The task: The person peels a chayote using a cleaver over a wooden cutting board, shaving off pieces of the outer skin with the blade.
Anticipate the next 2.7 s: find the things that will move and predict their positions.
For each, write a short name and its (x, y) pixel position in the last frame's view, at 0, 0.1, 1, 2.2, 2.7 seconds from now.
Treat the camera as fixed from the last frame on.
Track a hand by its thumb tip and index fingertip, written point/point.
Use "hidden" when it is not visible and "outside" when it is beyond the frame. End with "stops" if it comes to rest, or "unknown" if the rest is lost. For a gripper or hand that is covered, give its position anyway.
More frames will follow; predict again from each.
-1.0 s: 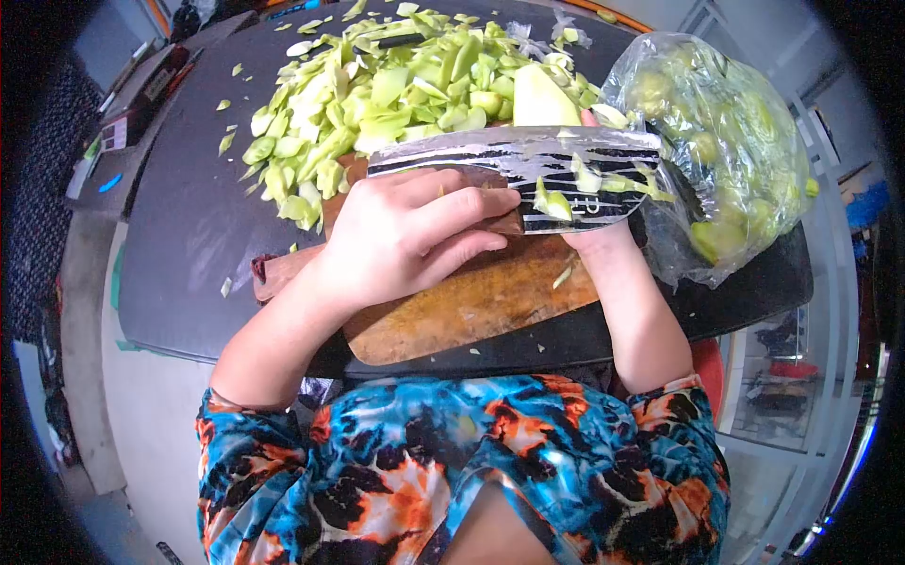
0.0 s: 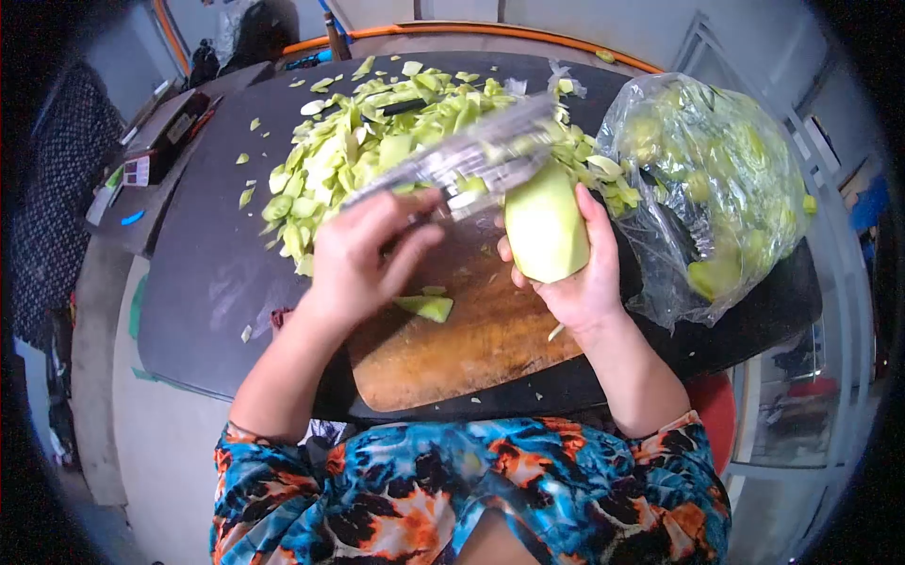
cleaver with striped blade and wooden handle: (455, 162) (501, 214) (391, 205) (448, 192) (422, 225)
peeled pale green chayote: (544, 219) (536, 165) (498, 240) (376, 197) (298, 201)
left hand: (432, 235)/(429, 207) (473, 283)/(474, 246) (297, 151)/(288, 129) (417, 242)/(339, 153) (240, 192)/(305, 156)
right hand: (589, 188)/(523, 187) (595, 198)/(541, 184) (535, 198)/(533, 182) (417, 270)/(416, 229) (404, 246)/(441, 238)

